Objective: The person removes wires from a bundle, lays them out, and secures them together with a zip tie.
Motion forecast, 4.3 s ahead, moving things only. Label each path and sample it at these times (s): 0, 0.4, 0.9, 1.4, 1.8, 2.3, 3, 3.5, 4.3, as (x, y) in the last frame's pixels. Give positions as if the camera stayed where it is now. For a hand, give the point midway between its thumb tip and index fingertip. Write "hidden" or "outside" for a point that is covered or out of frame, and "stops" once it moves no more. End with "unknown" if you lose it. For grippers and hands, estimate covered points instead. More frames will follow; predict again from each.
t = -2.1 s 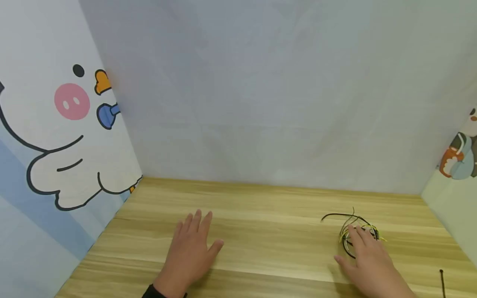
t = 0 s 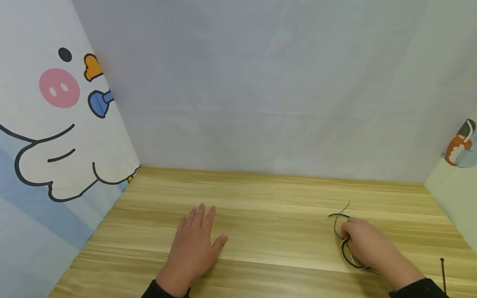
bundle of coiled wires: (352, 248) (353, 253) (346, 247) (338, 243) (335, 243) (337, 251) (342, 256) (345, 256) (354, 261)
yellow wire: hidden hidden hidden hidden hidden (304, 269) (303, 271) (298, 269) (284, 272)
green wire: (337, 219) (335, 225) (330, 225) (318, 223) (314, 229) (315, 234) (319, 239) (320, 239) (324, 243)
black wire: (341, 215) (340, 218) (335, 216) (331, 216) (331, 224) (333, 231) (337, 234) (338, 235) (344, 239)
left hand: (218, 217) (222, 220) (230, 227) (235, 231) (244, 243) (273, 253) (288, 269) (269, 266) (236, 269)
right hand: (337, 234) (334, 239) (335, 234) (332, 238) (311, 261) (297, 267) (296, 270) (305, 271) (312, 275)

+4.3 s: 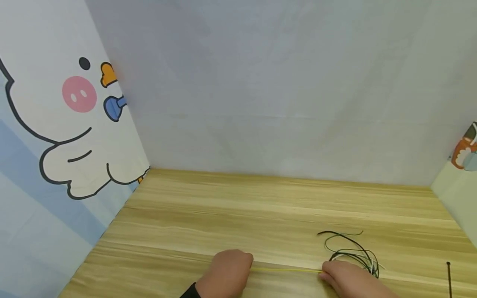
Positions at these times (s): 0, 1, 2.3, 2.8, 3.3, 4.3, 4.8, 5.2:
bundle of coiled wires: (356, 258) (370, 259) (368, 255) (369, 254) (376, 256) stops
yellow wire: (288, 269) (279, 263) (277, 259) (276, 259) (305, 227) (299, 262) (293, 277) (292, 289)
green wire: (326, 242) (342, 242) (344, 242) (344, 242) (348, 239) stops
black wire: (346, 238) (360, 238) (358, 235) stops
left hand: (241, 266) (216, 259) (215, 252) (213, 253) (215, 249) (258, 252) (271, 290) (242, 275)
right hand: (314, 273) (331, 268) (336, 265) (333, 268) (332, 268) (328, 269) (322, 280) (326, 275)

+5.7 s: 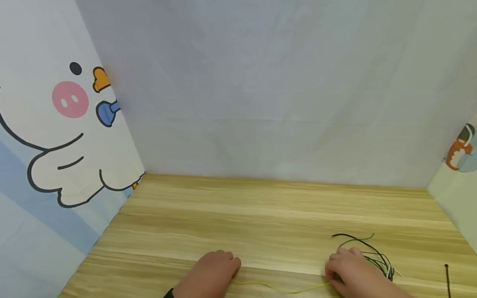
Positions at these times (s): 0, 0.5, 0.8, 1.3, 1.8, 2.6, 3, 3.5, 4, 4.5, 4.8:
bundle of coiled wires: (372, 260) (372, 260) (372, 260) (382, 265) (388, 272) (395, 275) (396, 276) (386, 273) (378, 270) (364, 270) (362, 268)
yellow wire: (279, 290) (306, 294) (269, 278) (268, 284) stops
green wire: (345, 242) (345, 242) (345, 242) (348, 234) (367, 239) (328, 255) (328, 262) (321, 269) (312, 267) (304, 265) (300, 263)
black wire: (359, 239) (359, 239) (359, 239) (353, 237) (350, 246) (377, 255) (379, 252) (367, 251) (360, 258) (324, 265) (325, 263)
left hand: (236, 279) (237, 274) (239, 272) (242, 270) (250, 271) (309, 247) (311, 258) (303, 267) (283, 260) (266, 257) (255, 254)
right hand: (321, 274) (319, 269) (323, 253) (336, 250) (336, 237) (322, 255) (317, 262) (311, 269) (314, 268) (318, 265) (322, 263)

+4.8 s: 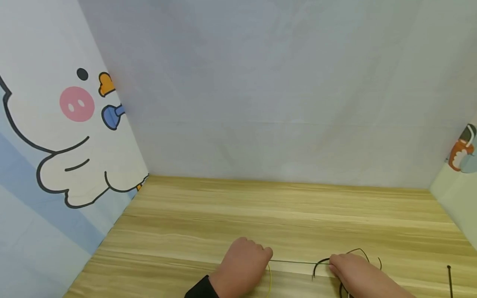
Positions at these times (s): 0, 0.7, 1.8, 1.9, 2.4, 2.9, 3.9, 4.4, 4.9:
bundle of coiled wires: (360, 267) (362, 268) (356, 282) (362, 284) (363, 285) (365, 285) (367, 265) (355, 279) (352, 286)
green wire: (300, 262) (288, 259) (279, 260) (277, 260) (274, 259) (268, 256) (346, 233) (317, 243) (304, 253)
black wire: (322, 261) (326, 260) (337, 248) (337, 248) (341, 247) (346, 244) (333, 251) (327, 250) (328, 252)
left hand: (256, 254) (229, 250) (204, 251) (203, 251) (193, 251) (180, 250) (321, 281) (290, 271) (265, 264)
right hand: (323, 264) (329, 264) (334, 263) (334, 263) (338, 263) (345, 261) (330, 267) (328, 266) (330, 261)

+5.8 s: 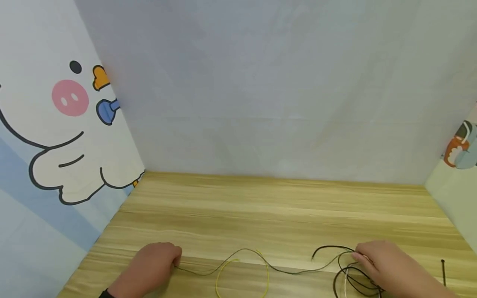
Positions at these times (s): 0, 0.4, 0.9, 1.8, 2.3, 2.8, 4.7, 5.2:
bundle of coiled wires: (356, 276) (357, 276) (357, 276) (356, 277) (353, 274) (350, 267) (340, 267) (371, 267)
green wire: (261, 257) (261, 255) (259, 251) (255, 232) (256, 238) stops
black wire: (334, 247) (335, 246) (335, 246) (332, 247) (331, 247) (332, 248) (337, 260) (332, 271)
left hand: (174, 257) (158, 250) (168, 247) (184, 240) (240, 266) (260, 281) unknown
right hand: (347, 255) (355, 258) (346, 257) (343, 252) (344, 250) (341, 244) (327, 246) (308, 262)

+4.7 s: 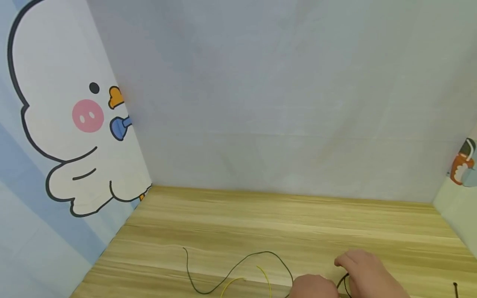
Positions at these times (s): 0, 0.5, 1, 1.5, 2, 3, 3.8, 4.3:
bundle of coiled wires: (347, 285) (379, 285) (389, 288) (400, 290) (408, 292) (403, 291) stops
black wire: (344, 278) (338, 290) (325, 284) (305, 278) (297, 278) (263, 272) (269, 271) (273, 266)
right hand: (333, 263) (313, 280) unknown

